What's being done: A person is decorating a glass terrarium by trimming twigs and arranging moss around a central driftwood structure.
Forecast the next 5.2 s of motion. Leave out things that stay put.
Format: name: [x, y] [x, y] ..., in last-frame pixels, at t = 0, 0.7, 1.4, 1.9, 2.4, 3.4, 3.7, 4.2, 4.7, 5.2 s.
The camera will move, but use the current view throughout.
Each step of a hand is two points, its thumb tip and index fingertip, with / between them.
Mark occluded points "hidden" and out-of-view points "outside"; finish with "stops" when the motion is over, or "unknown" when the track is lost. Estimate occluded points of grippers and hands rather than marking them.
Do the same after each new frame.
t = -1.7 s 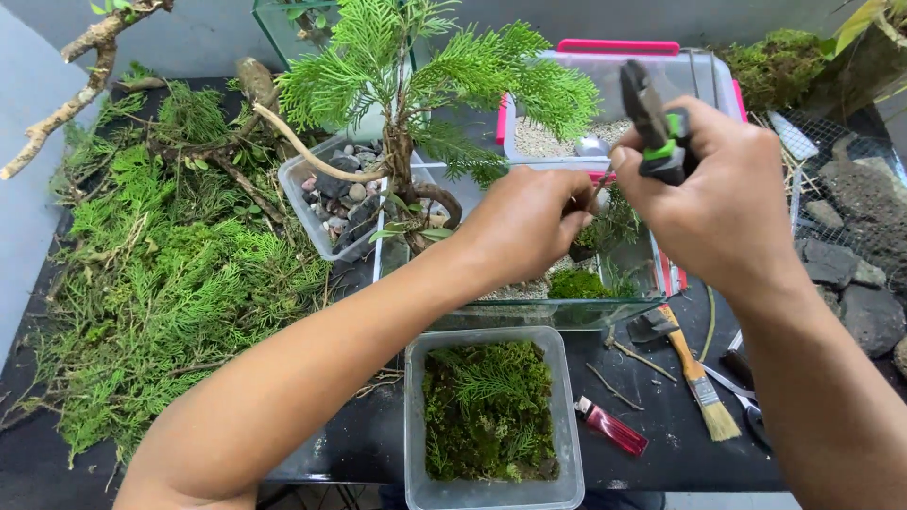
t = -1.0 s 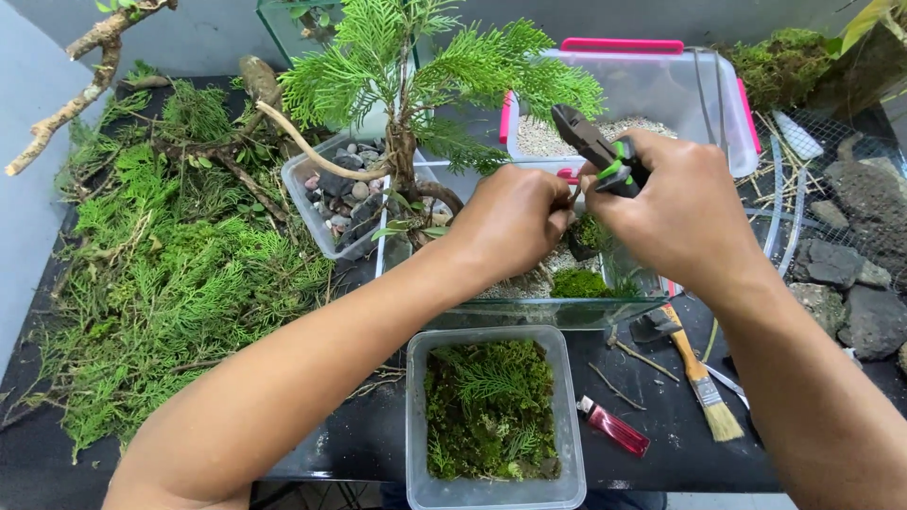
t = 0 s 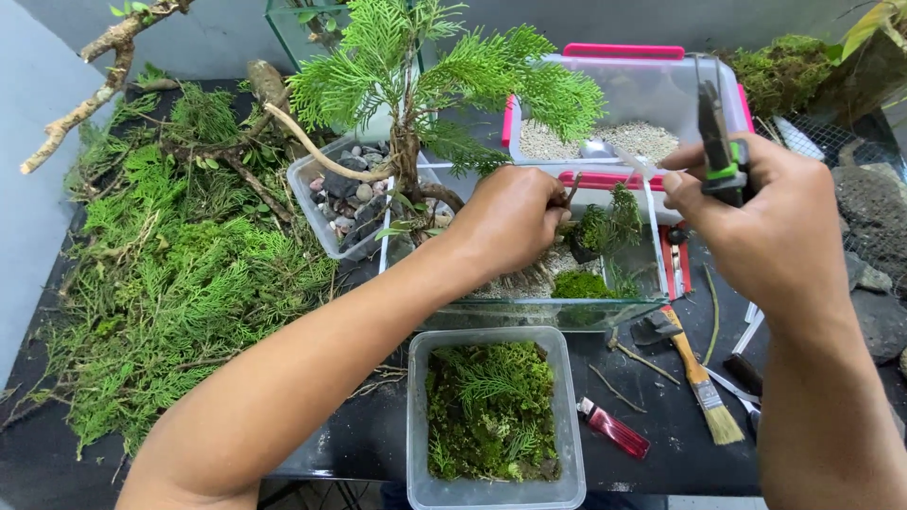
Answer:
green and black cutting pliers: [720, 153] [780, 146] [779, 156] [778, 154] [770, 153] [720, 164] [705, 164] [697, 183] [701, 186] [704, 186]
left hand: [564, 217]/[563, 221] [564, 210]/[555, 222] [564, 211]/[549, 221] [561, 217]/[551, 215] [572, 224]/[556, 207] [559, 245]/[565, 225] [535, 263]/[557, 233] [537, 260]/[570, 225] [542, 262]/[573, 220] [535, 257]/[570, 223]
right hand: [674, 179]/[668, 169] [705, 170]/[707, 157] [701, 174]/[702, 162] [703, 174]/[702, 161] [698, 175]/[698, 164] [668, 198]/[678, 157] [677, 214]/[707, 138] [684, 227]/[694, 164] [694, 234]/[700, 164] [693, 232]/[702, 163]

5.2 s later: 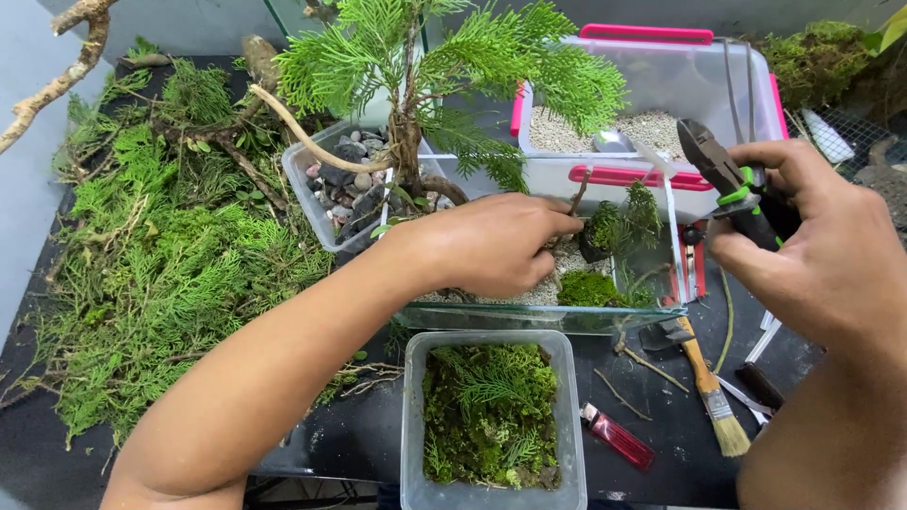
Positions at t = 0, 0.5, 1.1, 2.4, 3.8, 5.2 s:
left hand: [543, 257]/[581, 221] [553, 253]/[582, 221] [563, 246]/[594, 220] [565, 268]/[571, 246] [569, 269]/[576, 234] [571, 274]/[580, 238]

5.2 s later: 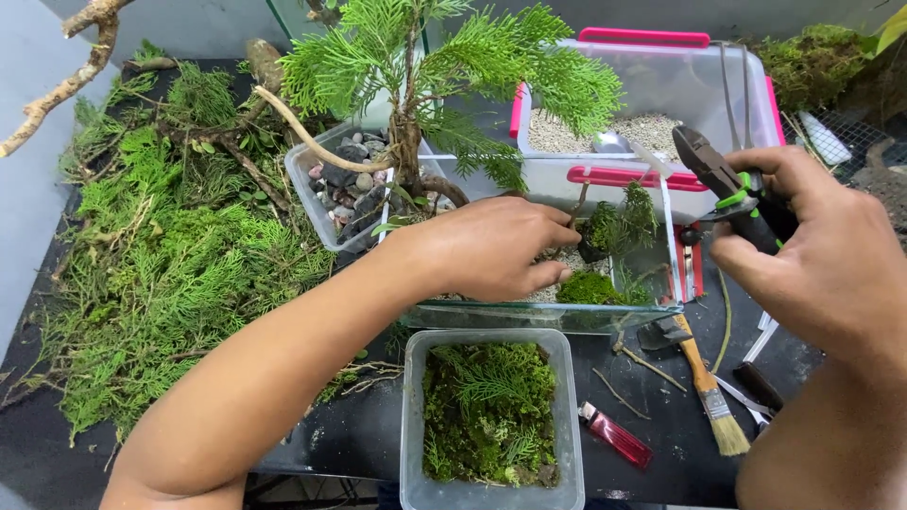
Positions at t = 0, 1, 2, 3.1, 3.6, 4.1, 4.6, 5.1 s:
green and black cutting pliers: [728, 191] [729, 190] [730, 192] [731, 193] [735, 194] [742, 189] [779, 250] [799, 275]
left hand: [568, 273]/[577, 238] [569, 237]/[548, 237] [565, 241]/[537, 247] [566, 237]/[550, 243] [580, 243]/[547, 236] [560, 247]/[533, 239] [285, 253]/[285, 234] [289, 242]/[285, 220]
right hand: [725, 240]/[726, 169] [727, 241]/[728, 170] [725, 237]/[729, 167] [722, 235]/[728, 167] [723, 234]/[728, 167] [730, 234]/[739, 161] [761, 284]/[785, 235] [775, 298]/[810, 272]

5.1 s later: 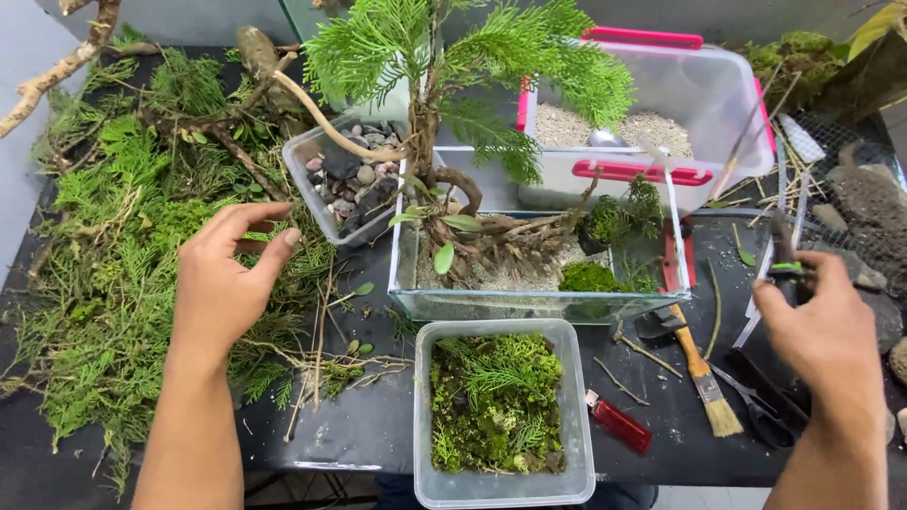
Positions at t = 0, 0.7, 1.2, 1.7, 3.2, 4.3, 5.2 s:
green and black cutting pliers: [784, 264] [716, 276] stops
left hand: [295, 232]/[288, 211] [268, 246]/[263, 221] [274, 266]/[266, 256] [275, 270]/[272, 254] [244, 135]/[224, 91] [255, 159]/[234, 110] [264, 253]/[241, 202]
right hand: [763, 286]/[793, 261] [700, 286]/[742, 278] [694, 290]/[737, 264] [697, 287]/[736, 262] [690, 281]/[739, 261] [703, 285]/[743, 258] [698, 279]/[741, 259]

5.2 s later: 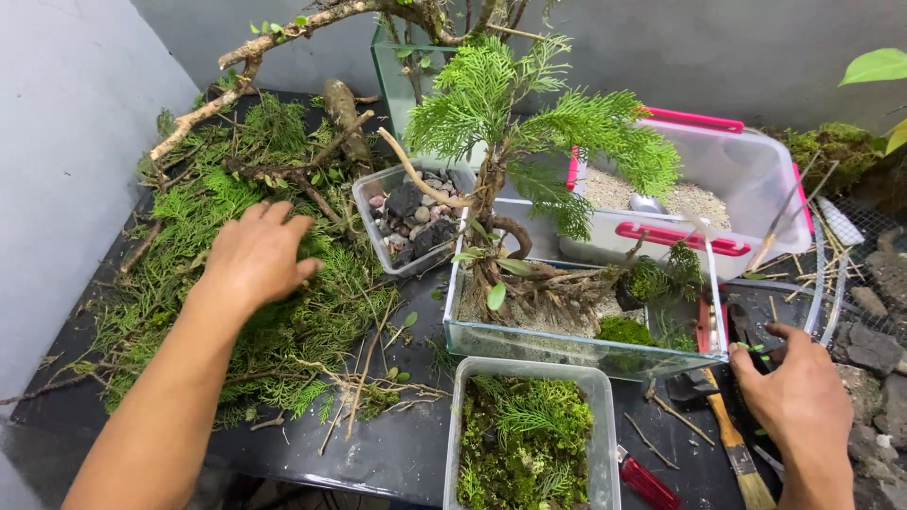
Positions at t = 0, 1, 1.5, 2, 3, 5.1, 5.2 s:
green and black cutting pliers: [751, 346] [750, 346] [751, 349] [753, 352] [758, 353] [748, 380] [748, 380]
clump of green cypress sprigs: [315, 290] [314, 290] [302, 274] [277, 223] [281, 237] hidden hidden
left hand: [324, 272]/[311, 225] [338, 307]/[332, 276] [297, 268]/[298, 253] [274, 208]/[265, 181] [294, 336]/[323, 307] [320, 263]/[303, 245] [325, 266]/[305, 249]
right hand: [732, 343]/[777, 328] [730, 342]/[775, 332] [737, 346]/[773, 330] [736, 344]/[771, 328] [742, 345]/[774, 328] [802, 393]/[792, 348] [744, 355]/[755, 335]

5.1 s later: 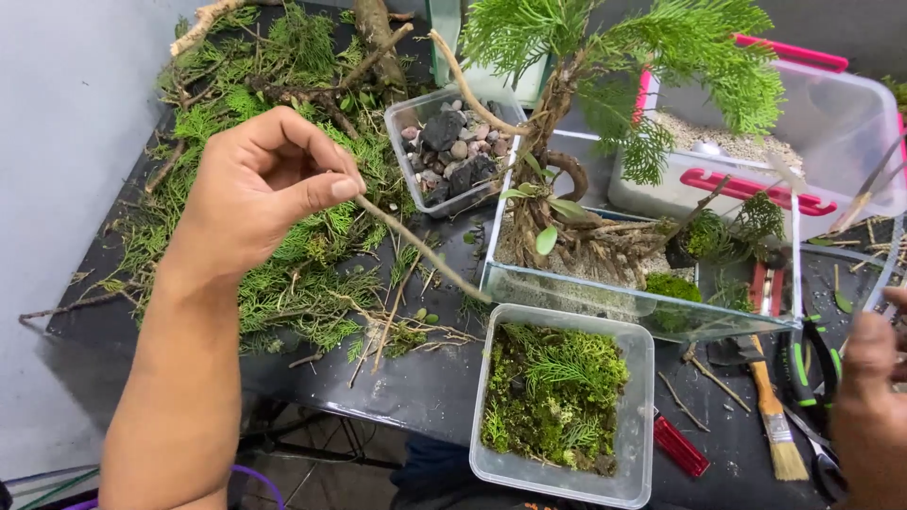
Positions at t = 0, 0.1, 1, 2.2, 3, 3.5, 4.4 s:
long thin bare twig: [414, 241] [415, 259] [510, 334] [687, 194] [684, 197] [677, 213] [661, 229]
left hand: [359, 190]/[340, 169] [365, 194]/[344, 173] [459, 250]/[436, 237] [588, 190]/[580, 178] [590, 197]/[563, 192] [588, 213]/[569, 204] [594, 214]/[564, 224]
right hand: [860, 370]/[857, 323] [814, 325]/[829, 305] [555, 391]/[592, 386] [796, 229]/[800, 215] [783, 225]/[787, 209] [765, 252]/[765, 231] [722, 251]/[727, 234]

